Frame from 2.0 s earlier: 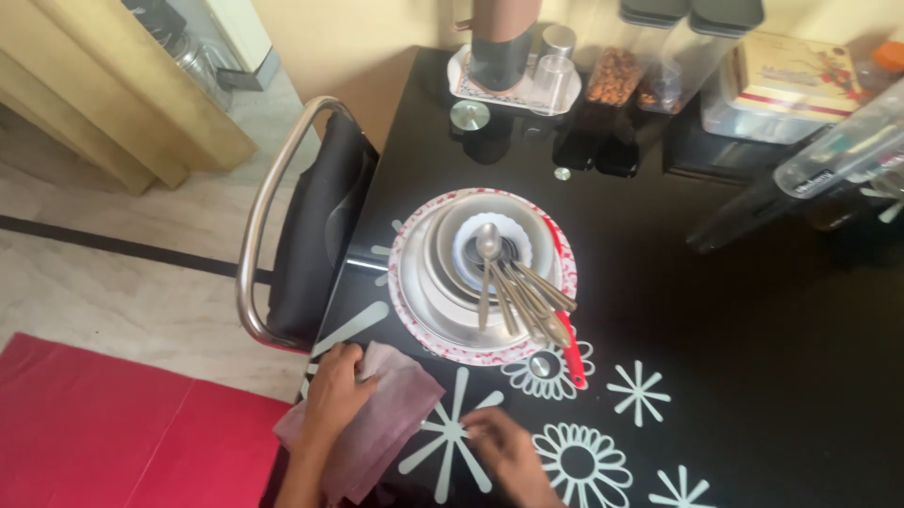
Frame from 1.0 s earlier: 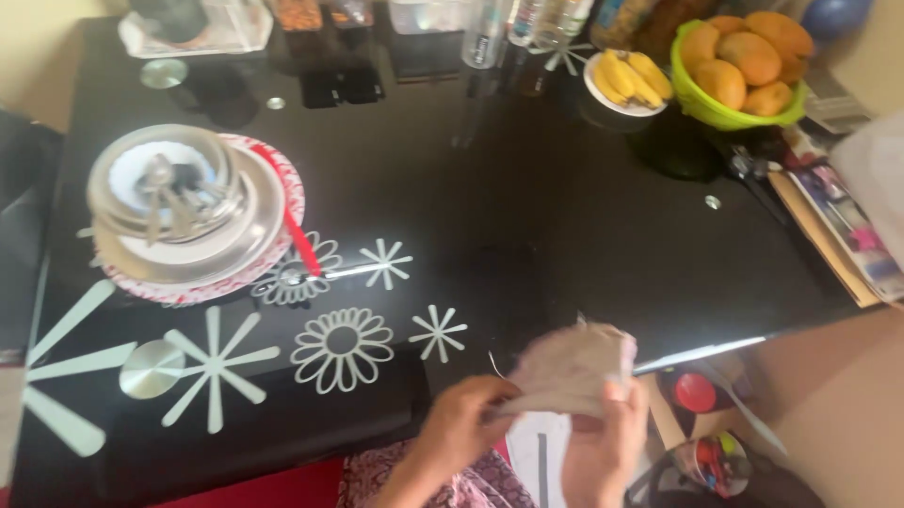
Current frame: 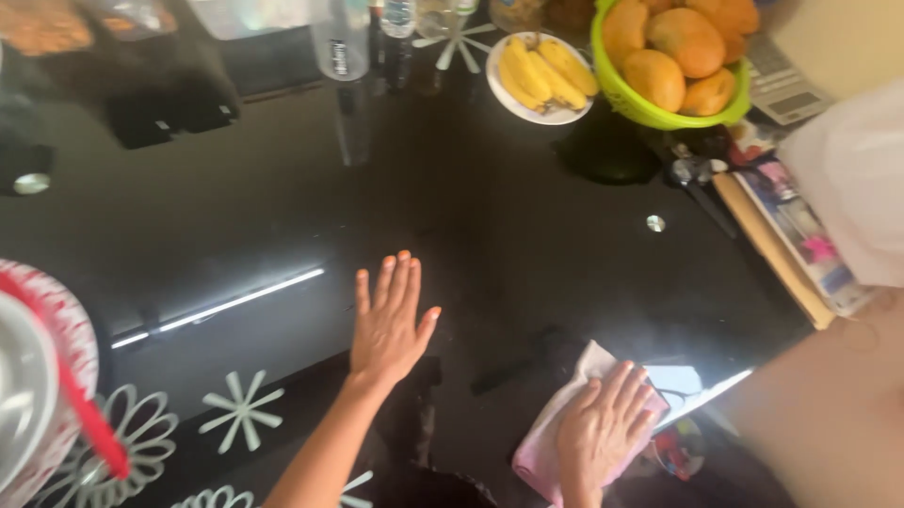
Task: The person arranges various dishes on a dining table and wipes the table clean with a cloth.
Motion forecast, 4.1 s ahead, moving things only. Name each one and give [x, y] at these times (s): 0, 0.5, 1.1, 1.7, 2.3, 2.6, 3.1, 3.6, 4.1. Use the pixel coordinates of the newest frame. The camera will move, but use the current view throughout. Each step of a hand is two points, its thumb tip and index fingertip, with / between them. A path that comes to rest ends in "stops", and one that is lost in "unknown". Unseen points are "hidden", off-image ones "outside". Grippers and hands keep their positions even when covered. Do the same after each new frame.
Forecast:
pink cloth: [582, 423] [650, 369] [679, 375] [645, 264] [598, 248] [655, 333] [545, 282] [456, 133] [441, 161]
left hand: [437, 307]/[411, 260] [441, 305]/[415, 255] [461, 277]/[460, 227] [472, 262]/[464, 208] [470, 265]/[462, 213] [477, 265]/[466, 214] [461, 257]/[443, 200] [454, 255]/[422, 216] [435, 245]/[395, 197]
right hand: [595, 381]/[633, 364] [673, 326]/[713, 320] [664, 337]/[693, 312] [641, 228]/[672, 217] [567, 262]/[542, 226] [635, 350]/[629, 315] [518, 261]/[552, 237] [431, 93]/[461, 71] [411, 184]/[380, 145]

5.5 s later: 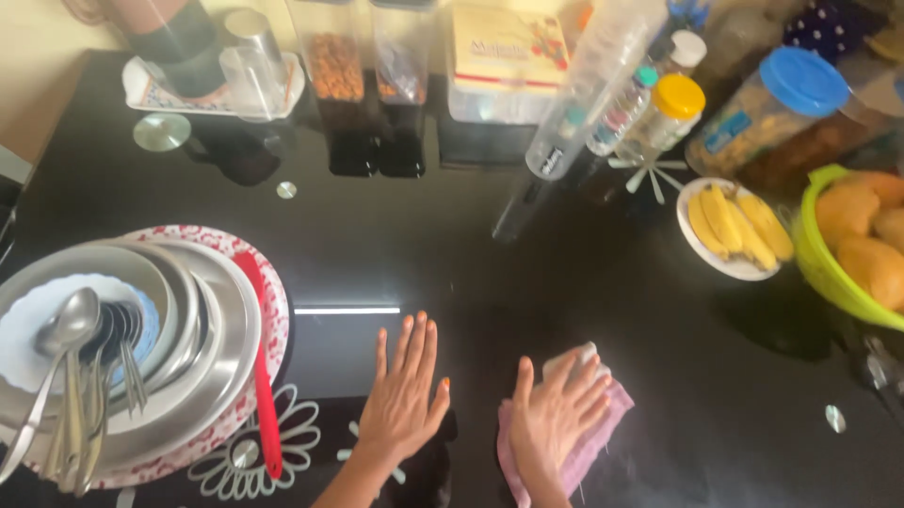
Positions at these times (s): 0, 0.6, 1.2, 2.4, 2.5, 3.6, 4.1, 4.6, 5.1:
pink cloth: [562, 421] [513, 230] [481, 170] [513, 171] [484, 172] [445, 196] [391, 158] [481, 326] outside
tall clear plastic bottle: [595, 85] [595, 85] [595, 85] [655, 24] [643, 23] [543, 101] stops
left hand: [446, 380]/[426, 323] [438, 368]/[407, 319] [436, 369]/[406, 321] [638, 97]/[605, 31] [616, 105]/[588, 44] [384, 272]/[334, 251] [392, 280]/[334, 247] [390, 287]/[335, 251] [426, 426]/[389, 367]
right hand: [527, 364]/[582, 351] [472, 183]/[521, 173] [437, 162]/[456, 122] [490, 155]/[519, 128] [452, 178]/[460, 152] [403, 165]/[434, 142] [356, 170]/[340, 147] [445, 377]/[417, 338] outside

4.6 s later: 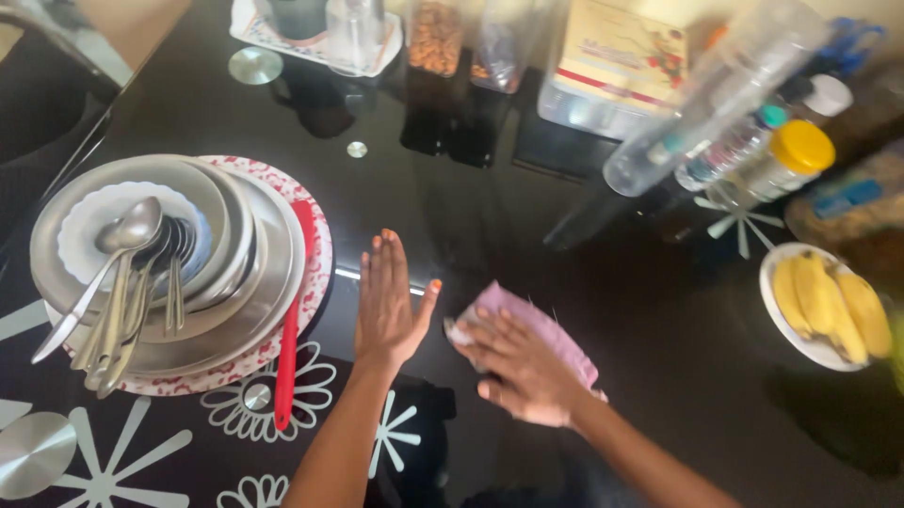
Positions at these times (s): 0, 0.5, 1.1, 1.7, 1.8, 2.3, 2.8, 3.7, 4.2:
pink cloth: [523, 346] outside outside [489, 469] [479, 424] [437, 268] [416, 179] [388, 217] [411, 367]
left hand: [438, 282]/[391, 234] [443, 432]/[420, 363] [425, 493]/[400, 412] [407, 481]/[374, 388] [404, 470]/[365, 381] [395, 371]/[353, 316] [369, 327]/[357, 318] [381, 354]/[325, 298] [369, 479]/[330, 387]
right hand: [474, 389]/[453, 341] outside outside [427, 416]/[486, 394] [415, 371]/[477, 349] [381, 221]/[428, 202] [361, 140]/[401, 120] [343, 242]/[311, 208] [348, 411]/[327, 364]

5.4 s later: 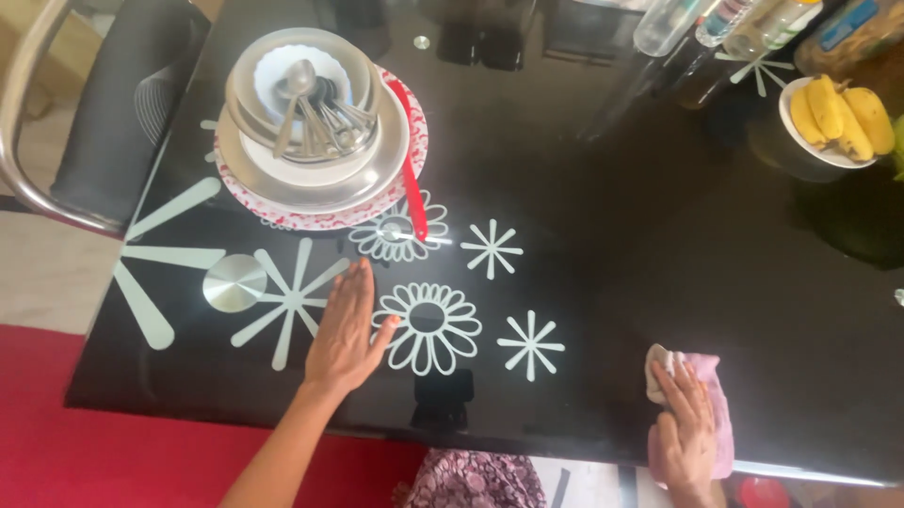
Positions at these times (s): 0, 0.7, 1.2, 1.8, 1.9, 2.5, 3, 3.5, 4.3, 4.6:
pink cloth: [689, 412] [478, 312] [459, 295] [341, 345] [325, 340] [322, 303] stops
stack of plates and bowls with cutlery: [319, 134] [319, 134] [319, 134] [319, 134] [319, 134] [315, 146] [339, 176] [390, 194] [591, 232] [587, 238]
left hand: [395, 316]/[360, 264] [371, 311]/[331, 257] [367, 309]/[317, 255] [189, 294]/[222, 269] [178, 290]/[213, 271] [181, 122]/[208, 137] [232, 116]/[240, 139] [289, 119]/[285, 136] [543, 138]/[483, 157] [539, 143]/[482, 161]
right hand: [669, 415]/[666, 414] [420, 275]/[455, 238] [409, 289]/[401, 248] [287, 346]/[280, 299] [266, 344]/[259, 300] [429, 122]/[438, 136] [396, 117]/[413, 133] [453, 143]/[461, 146] [665, 205]/[648, 214] [666, 212]/[649, 220]

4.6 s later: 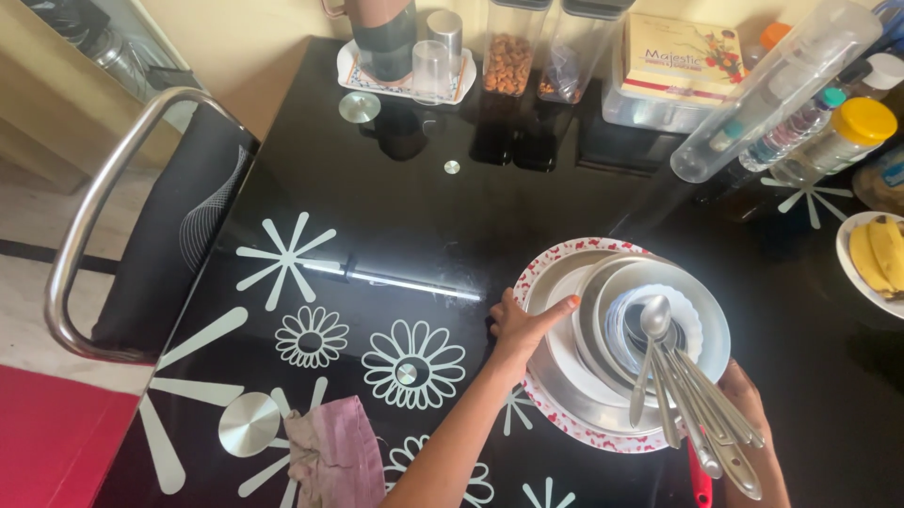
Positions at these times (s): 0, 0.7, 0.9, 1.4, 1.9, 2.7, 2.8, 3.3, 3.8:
pink cloth: [335, 453] [359, 483] [362, 478] [407, 421] [419, 305] [394, 157] [378, 150] [326, 135] [316, 88]
stack of plates and bowls with cutlery: [621, 344] [682, 338] stops
left hand: [575, 303]/[511, 291] [273, 318]/[280, 301] [276, 321]/[276, 294] [320, 252]/[296, 211] [316, 247]/[287, 204] [292, 199]/[262, 152] [293, 201]/[261, 154] [304, 218]/[271, 170] [297, 207]/[263, 164]
right hand: [715, 360]/[694, 361] [369, 474]/[353, 443] [304, 485]/[320, 425] [380, 381]/[444, 384] [385, 256]/[448, 253] [347, 124]/[386, 98] [326, 124]/[359, 91] [275, 112]/[296, 76] [279, 62]/[303, 28]

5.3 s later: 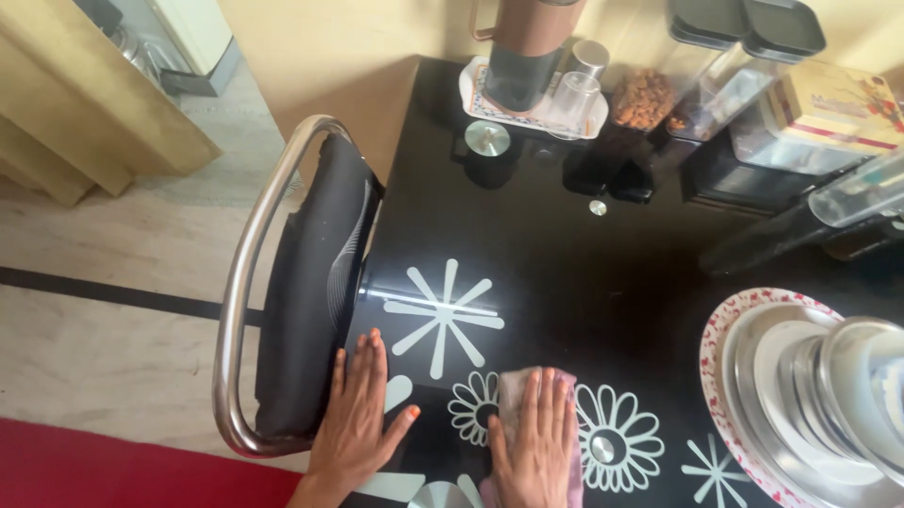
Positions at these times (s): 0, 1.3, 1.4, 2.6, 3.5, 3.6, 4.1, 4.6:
pink cloth: [534, 435] [446, 446] outside outside [401, 396] [400, 451] outside outside
left hand: [418, 407]/[372, 338] [358, 401]/[311, 333] [363, 409]/[316, 341] outside/[305, 493] outside/[268, 497] outside/[227, 494] outside outside
right hand: [491, 421]/[538, 376] [411, 480]/[371, 438] outside/[401, 497] outside [364, 394]/[353, 347] [357, 456]/[339, 405] outside outside

